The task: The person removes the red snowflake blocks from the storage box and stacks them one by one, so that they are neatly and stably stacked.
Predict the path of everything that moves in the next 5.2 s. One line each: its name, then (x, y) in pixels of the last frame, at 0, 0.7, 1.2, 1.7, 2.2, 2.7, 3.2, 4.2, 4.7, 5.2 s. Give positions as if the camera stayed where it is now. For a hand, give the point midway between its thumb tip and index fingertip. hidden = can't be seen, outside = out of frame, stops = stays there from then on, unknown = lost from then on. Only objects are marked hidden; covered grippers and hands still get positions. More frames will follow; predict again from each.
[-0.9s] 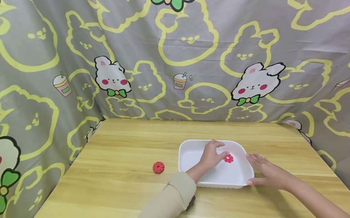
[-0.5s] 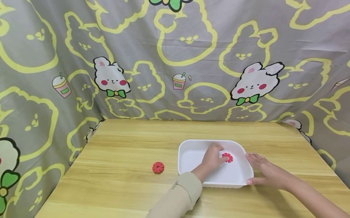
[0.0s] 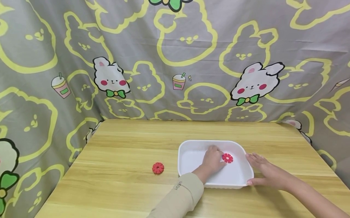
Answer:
red snowflake block: (227, 159) (229, 158) (229, 158) (228, 158) (230, 162) (231, 164) (228, 165) (217, 165) (208, 164) (204, 161)
left hand: (225, 161) (225, 161) (225, 162) (225, 162) (224, 159) (229, 163) (225, 167) (214, 166) (206, 165) (202, 162)

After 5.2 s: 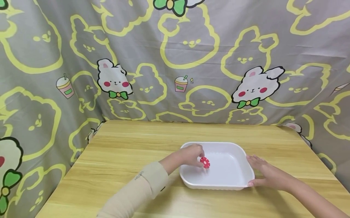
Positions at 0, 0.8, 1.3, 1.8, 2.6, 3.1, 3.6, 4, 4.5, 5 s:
red snowflake block: (205, 162) (195, 159) (185, 158) (173, 158) (160, 163) (158, 168) stops
left hand: (204, 164) (193, 160) (183, 159) (171, 160) (158, 166) (156, 171) stops

